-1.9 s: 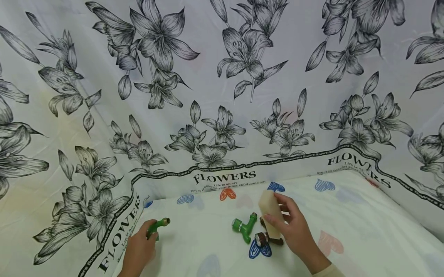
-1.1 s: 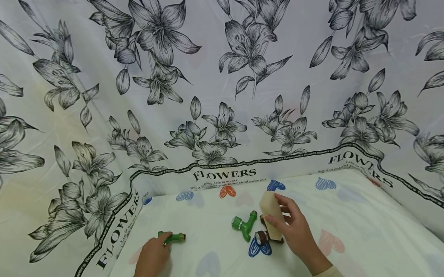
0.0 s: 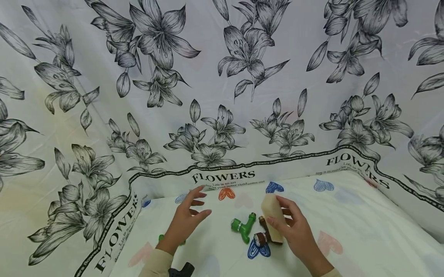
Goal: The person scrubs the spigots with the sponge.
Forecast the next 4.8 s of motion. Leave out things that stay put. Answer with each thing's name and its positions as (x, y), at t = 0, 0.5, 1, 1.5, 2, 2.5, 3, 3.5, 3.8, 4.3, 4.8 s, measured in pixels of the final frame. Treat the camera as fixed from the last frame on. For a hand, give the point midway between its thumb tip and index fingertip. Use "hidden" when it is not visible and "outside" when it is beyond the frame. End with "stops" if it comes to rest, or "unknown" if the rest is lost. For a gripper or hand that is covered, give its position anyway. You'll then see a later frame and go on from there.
green spigot: (244, 229) (244, 229) (245, 228) (242, 222) (240, 206) (243, 219) (243, 219) (241, 208) (241, 207) (243, 220) (241, 219)
beige sponge: (273, 217) (275, 218) (274, 220) (267, 222) (253, 228) (259, 228) (259, 228) (251, 231) (251, 232) (261, 225) (256, 229)
left hand: (203, 199) (236, 219) (236, 225) (237, 215) (236, 205) (237, 209) stops
right hand: (267, 206) (270, 207) (269, 209) (260, 212) (245, 219) (251, 216) (251, 217) (244, 223) (244, 222) (253, 215) (248, 219)

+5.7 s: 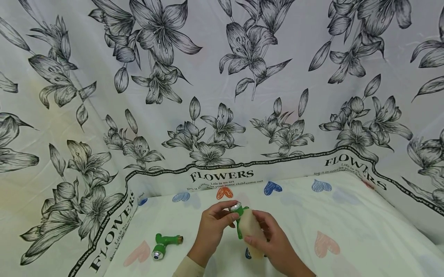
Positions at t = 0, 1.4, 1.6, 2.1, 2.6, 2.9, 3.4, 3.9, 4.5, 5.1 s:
beige sponge: (251, 232) (254, 229) (256, 228) (258, 225) (269, 217) (265, 219) (259, 227) (254, 229) (259, 225) (258, 226)
right hand: (243, 223) (246, 221) (249, 218) (250, 214) (260, 207) (257, 210) (251, 215) (247, 219) (251, 214) (250, 214)

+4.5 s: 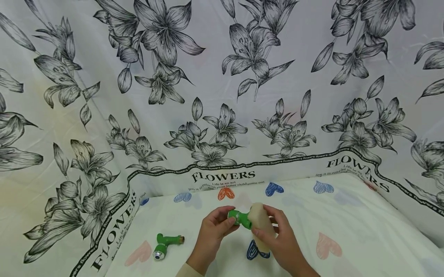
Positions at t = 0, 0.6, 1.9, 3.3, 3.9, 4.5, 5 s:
beige sponge: (261, 226) (260, 226) (262, 224) (251, 227) (259, 223) (256, 224) (250, 226)
left hand: (230, 213) (229, 213) (228, 215) (241, 224) (244, 228) (242, 225) (238, 224)
right hand: (253, 215) (252, 215) (254, 214) (246, 218) (251, 213) (249, 212) (241, 218)

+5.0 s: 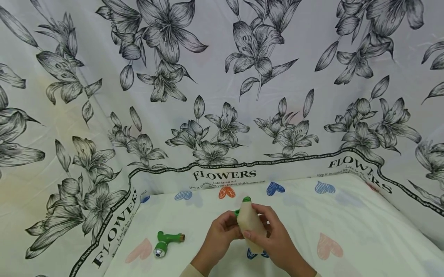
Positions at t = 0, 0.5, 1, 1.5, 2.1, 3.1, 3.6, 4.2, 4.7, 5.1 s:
green spigot: (239, 214) (242, 221) (247, 221) (243, 221) (240, 215) (242, 217) (240, 207) (241, 212) (241, 212) (238, 209)
beige sponge: (251, 225) (257, 224) (263, 219) (257, 224) (254, 225) (256, 228) (257, 230) (257, 232) (256, 232) (251, 233)
right hand: (243, 217) (248, 212) (254, 209) (249, 214) (246, 215) (248, 217) (249, 219) (248, 219) (247, 221) (244, 224)

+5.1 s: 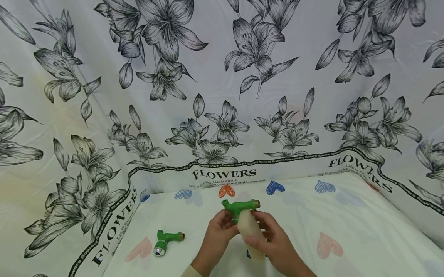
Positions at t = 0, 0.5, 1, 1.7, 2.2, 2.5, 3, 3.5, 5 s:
green spigot: (237, 209) (243, 214) (240, 210) (244, 216) (240, 211) (238, 211) (238, 214) (234, 208) (232, 212)
beige sponge: (250, 232) (259, 231) (252, 235) (258, 232) (253, 234) (249, 235) (257, 231) (249, 234) (254, 222)
left hand: (236, 218) (241, 222) (236, 220) (240, 222) (236, 219) (235, 220) (237, 221) (232, 218) (227, 212)
right hand: (243, 223) (249, 218) (245, 223) (248, 219) (245, 223) (242, 225) (247, 219) (242, 225) (248, 213)

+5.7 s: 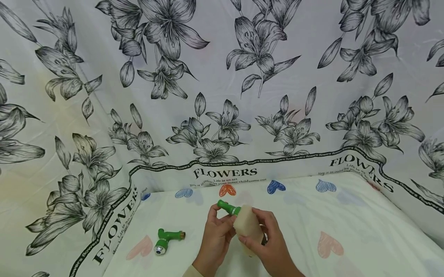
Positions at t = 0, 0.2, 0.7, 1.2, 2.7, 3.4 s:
green spigot: (230, 209) (230, 209) (234, 213) (231, 209) (215, 211) (217, 238)
beige sponge: (248, 228) (249, 227) (257, 223) (249, 227) (256, 225) (260, 222)
left hand: (226, 211) (227, 212) (230, 214) (227, 213) (215, 213) (213, 241)
right hand: (240, 223) (242, 222) (250, 213) (242, 223) (248, 218) (253, 212)

